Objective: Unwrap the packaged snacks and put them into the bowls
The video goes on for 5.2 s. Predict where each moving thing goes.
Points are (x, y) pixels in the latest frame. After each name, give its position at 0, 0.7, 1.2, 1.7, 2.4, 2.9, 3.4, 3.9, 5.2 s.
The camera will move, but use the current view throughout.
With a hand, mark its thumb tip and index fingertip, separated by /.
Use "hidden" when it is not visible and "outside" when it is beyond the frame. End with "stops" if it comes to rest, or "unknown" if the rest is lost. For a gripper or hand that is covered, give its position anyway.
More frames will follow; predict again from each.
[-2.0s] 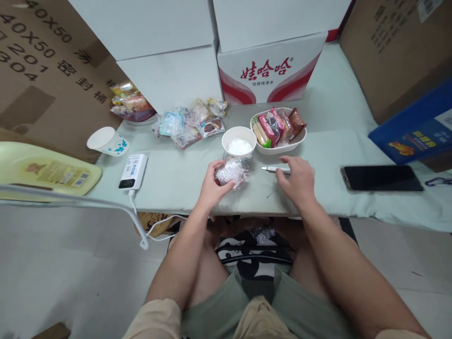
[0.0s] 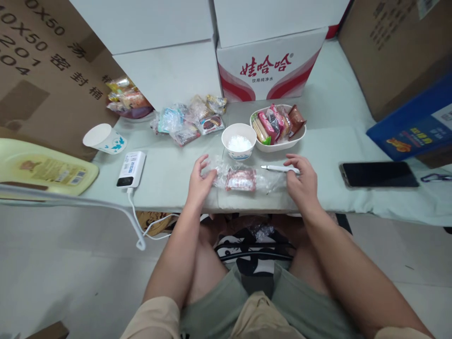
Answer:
brown snack packet: (241, 180) (242, 182) (246, 187) (261, 166) (281, 137) (288, 136) stops
clear plastic wrap sheet: (242, 178) (231, 192) (231, 198) (245, 187) (241, 184) (233, 185) stops
left hand: (215, 170)/(207, 156) (208, 174)/(201, 169) (232, 170)/(229, 178) (222, 161)/(222, 170) (227, 157)/(226, 168) (211, 154)/(212, 161) (220, 204)/(220, 192) (220, 190)/(226, 186) (198, 175)/(198, 180)
right hand: (288, 171)/(280, 165) (259, 195)/(253, 193) (254, 196)/(247, 181) unknown

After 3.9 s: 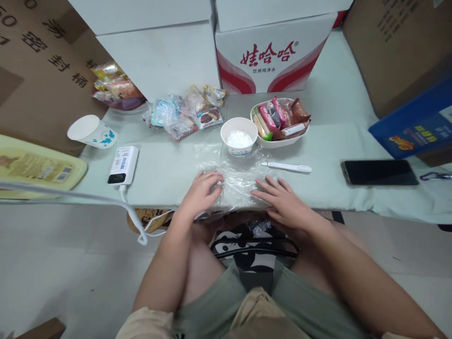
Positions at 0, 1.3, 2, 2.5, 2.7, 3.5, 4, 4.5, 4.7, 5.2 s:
clear plastic wrap sheet: (237, 184) (236, 182) (232, 186) (240, 203) (235, 178) (241, 196) (246, 186) (243, 179) (242, 181) (246, 182)
left hand: (220, 188)/(226, 184) (197, 172)/(196, 178) (203, 179)/(199, 168) (225, 187)/(224, 169) (215, 171)/(209, 158) (228, 174)/(231, 173) (232, 182)/(230, 166) (236, 176)/(236, 171) (233, 173)/(234, 166) (221, 168)/(227, 172)
right hand: (270, 208)/(251, 195) (276, 167)/(272, 169) (270, 191)/(260, 171) (247, 196)/(246, 171) (246, 183)/(249, 183) (261, 179)/(250, 182) (254, 177)/(262, 152) (254, 173)/(257, 166) (253, 174)/(257, 172) (269, 174)/(263, 157)

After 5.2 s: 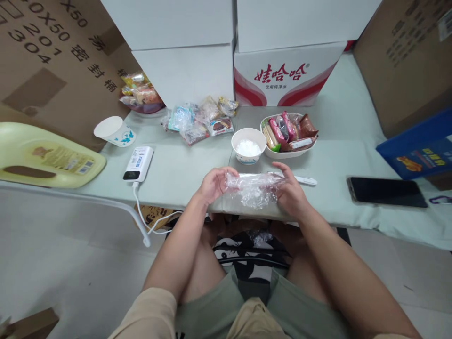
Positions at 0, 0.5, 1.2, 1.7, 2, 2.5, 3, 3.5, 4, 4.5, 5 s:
clear plastic wrap sheet: (253, 188) (246, 189) (253, 189) (252, 188) (253, 189) (223, 154) (230, 149) (236, 145) (242, 141) stops
white oval bowl of snacks: (288, 137) (288, 137) (288, 137) (288, 137) (288, 137) (288, 137) (288, 137) (288, 137) (288, 137) (287, 133) (304, 132)
left hand: (231, 173)/(235, 178) (241, 188)/(239, 166) (245, 180)/(247, 169) (251, 179)/(250, 178) (245, 175)/(245, 183) (231, 154)/(226, 155) (251, 156)/(255, 155) (251, 151)/(252, 154) (240, 157)/(247, 153) (245, 155)/(252, 148) (249, 152)/(256, 149)
right hand: (275, 183)/(270, 166) (260, 188)/(261, 170) (253, 189)/(255, 188) (258, 184)/(258, 181) (266, 180)/(264, 181) (260, 180)/(260, 172) (261, 181)/(255, 179) (252, 181)/(248, 183) (280, 169)/(276, 165) (284, 159)/(286, 140) (300, 148)/(302, 139)

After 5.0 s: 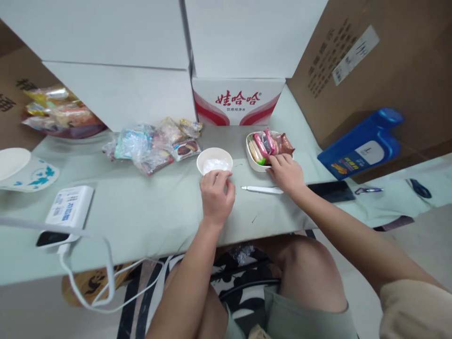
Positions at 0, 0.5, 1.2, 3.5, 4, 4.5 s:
white oval bowl of snacks: (268, 151) (294, 131) hidden hidden hidden hidden
pink translucent bowl: (69, 127) (69, 127) (69, 127) (174, 129) (157, 135) (220, 81)
bunch of yellow wrapped snacks: (59, 110) (59, 110) (59, 110) (184, 131) (176, 139) (172, 149)
left hand: (226, 181)/(232, 177) (235, 177)/(243, 176) (225, 184)/(229, 185) (212, 203)/(218, 199) (208, 201)/(215, 199) (191, 192)/(195, 191)
right hand: (269, 167)/(269, 158) (288, 157)/(289, 152) (273, 143)/(272, 139) (177, 123)/(196, 121) (155, 137)/(174, 126) (246, 103)/(258, 119)

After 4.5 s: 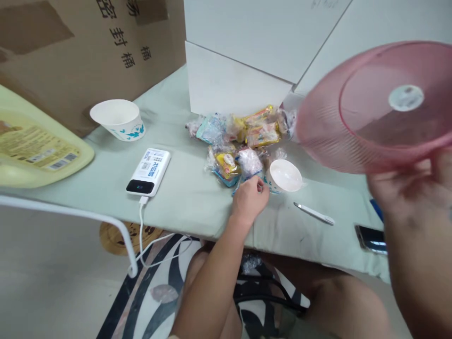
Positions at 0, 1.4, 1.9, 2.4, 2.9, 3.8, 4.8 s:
white utility knife: (314, 214) (314, 214) (314, 214) (314, 214) (314, 214) (311, 210) (301, 206)
pink translucent bowl: (381, 108) (334, 182) stops
dark blue and pink wrapped snack: (249, 162) (249, 162) (249, 162) (248, 163) (299, 171) (297, 201) (301, 204)
left hand: (263, 187)/(265, 188) (293, 190)/(291, 194) (285, 189)/(284, 194) (278, 197)/(276, 191) (285, 204)/(282, 208) (301, 203)/(284, 189) (294, 214)/(280, 188)
right hand: (425, 138)/(421, 154) (353, 227)/(351, 212) unknown

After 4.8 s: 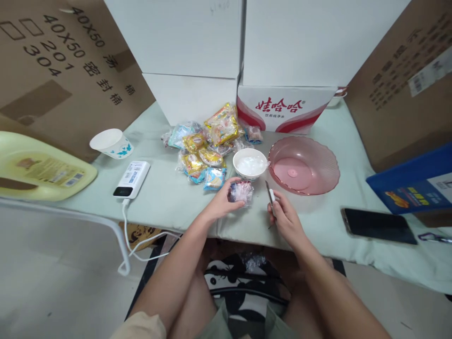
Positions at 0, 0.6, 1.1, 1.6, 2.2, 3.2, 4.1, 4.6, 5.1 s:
white utility knife: (270, 196) (270, 193) (276, 194) (275, 197) (273, 200) (277, 201) (299, 208) stops
dark blue and pink wrapped snack: (241, 192) (249, 196) (247, 211) stops
light blue wrapped snack: (215, 178) (215, 178) (216, 175) (234, 195) (241, 192) (232, 186) (248, 199) (242, 197) (243, 199)
left hand: (247, 204)/(241, 181) (249, 200)/(245, 191) (218, 184)/(219, 173) (224, 181)/(227, 183) (239, 193)/(234, 181) (224, 188)/(223, 175) (249, 204)/(249, 194) (216, 180)/(214, 178) (213, 175)/(213, 184)

